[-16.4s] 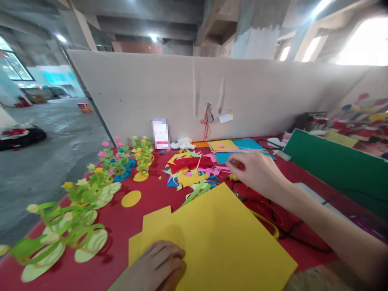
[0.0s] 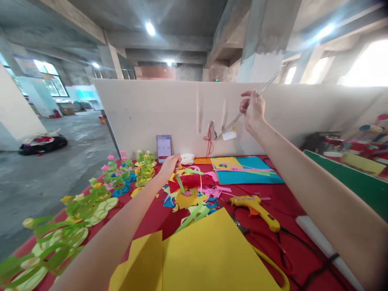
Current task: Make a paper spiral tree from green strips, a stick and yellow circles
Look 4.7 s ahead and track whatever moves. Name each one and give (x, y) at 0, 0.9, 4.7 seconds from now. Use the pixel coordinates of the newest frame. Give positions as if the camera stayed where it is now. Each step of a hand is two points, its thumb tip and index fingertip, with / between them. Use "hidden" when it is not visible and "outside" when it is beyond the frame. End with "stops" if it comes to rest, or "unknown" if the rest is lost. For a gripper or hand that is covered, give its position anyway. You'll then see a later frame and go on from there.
long thin clear stick: (250, 105) (214, 129) (251, 168)
left hand: (184, 156)/(185, 158) (207, 161)/(208, 157) unknown
right hand: (258, 86)/(243, 96) (210, 117)/(208, 128) (241, 165)/(241, 163)

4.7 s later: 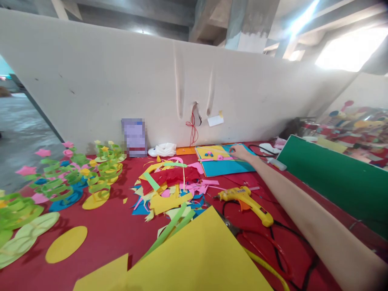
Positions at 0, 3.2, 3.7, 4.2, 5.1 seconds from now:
large yellow paper sheet: (200, 263) outside (227, 281) (246, 252) (204, 101)
long thin clear stick: (236, 156) (228, 159) stops
right hand: (227, 154)/(228, 151) outside/(257, 260) unknown

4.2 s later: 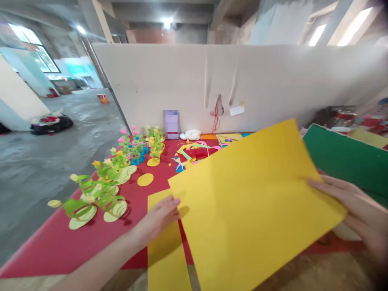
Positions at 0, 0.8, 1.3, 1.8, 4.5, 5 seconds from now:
large yellow paper sheet: (252, 206) (229, 105) (231, 177) (219, 231) (193, 227) (183, 221)
narrow yellow paper piece: (166, 249) (166, 249) (166, 249) (166, 249) hidden (153, 232)
left hand: (182, 200)/(189, 196) (197, 88)/(217, 75) (177, 135)/(196, 130) (169, 240)/(183, 229) (165, 215)/(166, 212) (167, 214)/(169, 212)

